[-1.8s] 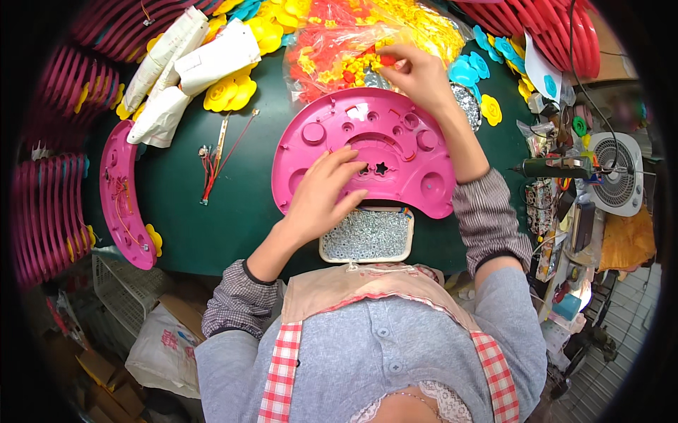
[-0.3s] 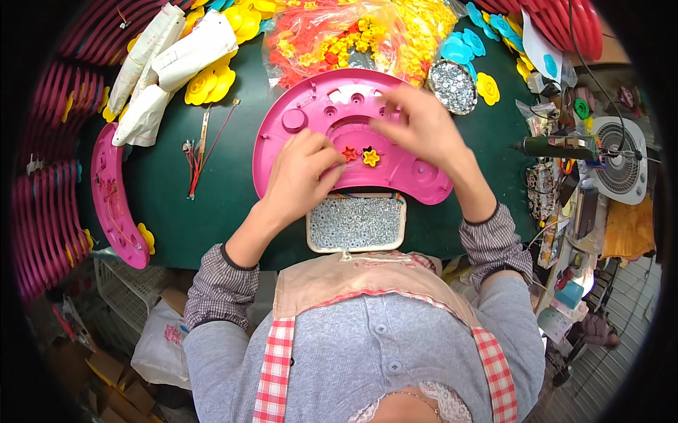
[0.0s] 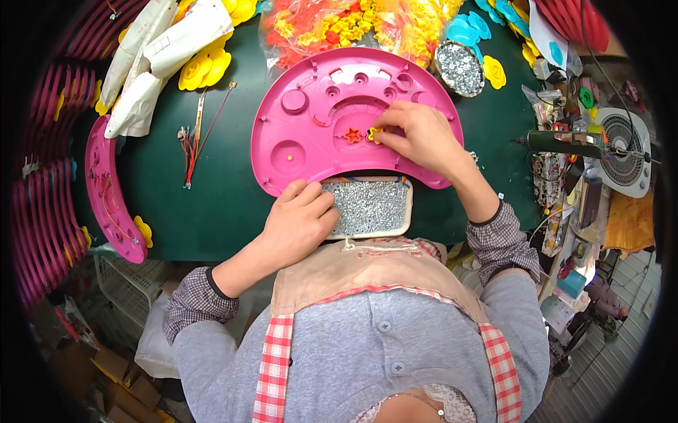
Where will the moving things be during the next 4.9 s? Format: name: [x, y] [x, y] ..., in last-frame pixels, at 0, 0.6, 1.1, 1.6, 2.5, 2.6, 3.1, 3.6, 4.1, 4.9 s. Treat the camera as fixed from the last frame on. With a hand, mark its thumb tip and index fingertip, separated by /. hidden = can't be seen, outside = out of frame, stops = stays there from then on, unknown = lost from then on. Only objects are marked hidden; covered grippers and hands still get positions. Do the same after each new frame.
dark green electric screwdriver: [560, 143] [560, 143] [560, 143] [560, 143] [560, 143] [570, 125] [557, 180] [542, 193] [554, 226] [550, 227]
left hand: [328, 222]/[328, 216] [331, 224]/[335, 219] [342, 155]/[347, 146] [348, 141]/[345, 135] [324, 131]/[320, 124] [323, 129]/[321, 123] [327, 128]/[320, 123] [334, 133]/[335, 123] [443, 188]/[448, 172] [422, 195]/[423, 182]
right hand: [379, 139]/[379, 129] [360, 201]/[367, 199] [384, 141]/[386, 135] [380, 134]/[384, 129] [538, 131]/[567, 139] [533, 123]/[561, 117] [522, 166]/[535, 146] [505, 169]/[524, 160] [538, 224]/[566, 201] [525, 224]/[555, 195]

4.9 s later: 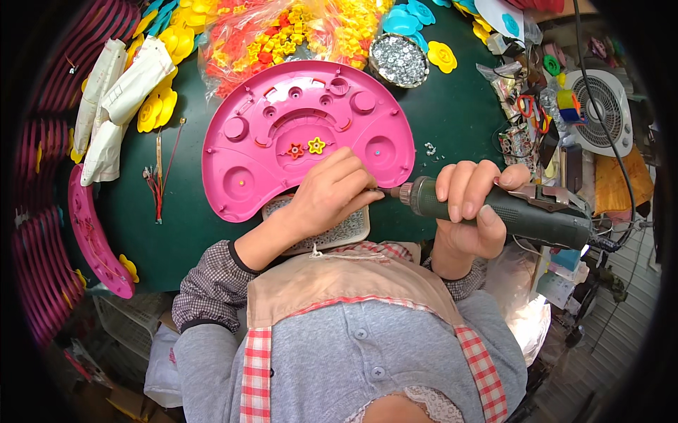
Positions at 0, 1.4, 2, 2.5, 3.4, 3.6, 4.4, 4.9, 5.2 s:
dark green electric screwdriver: [500, 213] [508, 203] [473, 161] [463, 135] [470, 146] [458, 144] [504, 182] [512, 183] [511, 182]
left hand: [374, 198]/[371, 185] [390, 178]/[385, 169] [367, 188]/[361, 172] [368, 186]/[359, 174] [374, 151]/[374, 148] [373, 157]/[372, 143] [380, 164]/[375, 159] [382, 169]/[380, 162] [379, 165]/[380, 159]
right hand: [476, 213]/[509, 174] [485, 195]/[514, 161] [430, 145]/[456, 123] [415, 131]/[431, 107] [421, 135]/[437, 107] [410, 136]/[426, 108] [479, 172]/[503, 140] stops

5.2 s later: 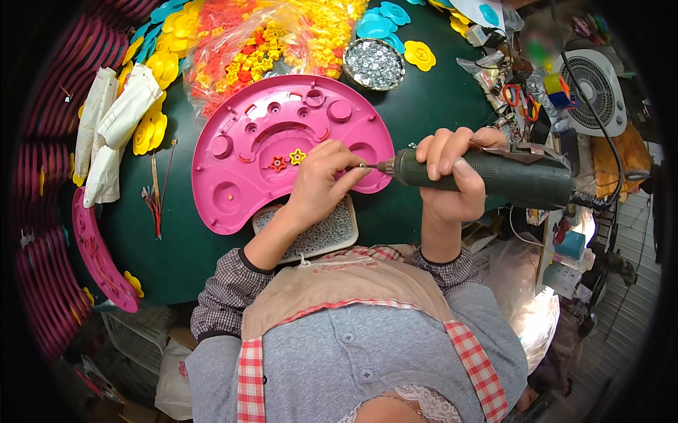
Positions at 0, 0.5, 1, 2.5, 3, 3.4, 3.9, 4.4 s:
dark green electric screwdriver: [483, 173] [479, 170] [452, 160] [462, 213] [420, 221] [419, 218] [300, 166] [262, 158]
left hand: [361, 170]/[363, 164] [364, 173]/[358, 166] [362, 190]/[347, 178] [355, 201]/[347, 191] [335, 207]/[327, 201] [329, 213]/[323, 203] [318, 238]/[311, 229] [325, 237]/[318, 232]
right hand: [457, 165]/[480, 128] [449, 159]/[470, 121] [403, 149]/[428, 121] [439, 211]/[465, 168] [394, 223]/[418, 177] [400, 223]/[425, 172] [261, 175]/[257, 133] [226, 177]/[220, 144]

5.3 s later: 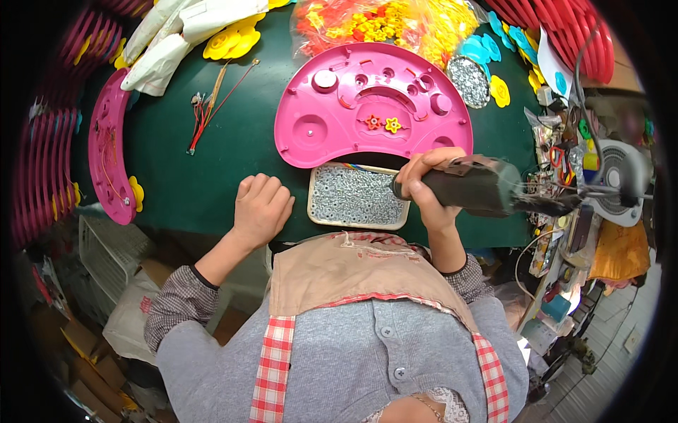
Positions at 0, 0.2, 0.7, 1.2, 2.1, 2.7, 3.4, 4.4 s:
dark green electric screwdriver: [463, 185] [489, 204] [512, 220] [501, 212] [387, 98] [395, 83] [470, 121] [526, 184]
small circuit strip with red wires: [207, 111] [207, 111] [207, 111] [207, 111] [277, 67] [330, 73] [409, 92] [351, 30]
left hand: [293, 202]/[284, 202] [339, 212]/[331, 205] [380, 197]/[383, 189] [323, 138]/[315, 130] [250, 38]/[258, 42] [350, 59]/[345, 66] [383, 77]/[379, 81] [335, 46]/[326, 40]
right hand: [406, 182]/[428, 157] [446, 199]/[471, 171] [479, 218]/[506, 188] [468, 205]/[495, 176] [352, 146]/[365, 94] [358, 123]/[365, 91] [427, 142]/[430, 79] [480, 167]/[504, 139]

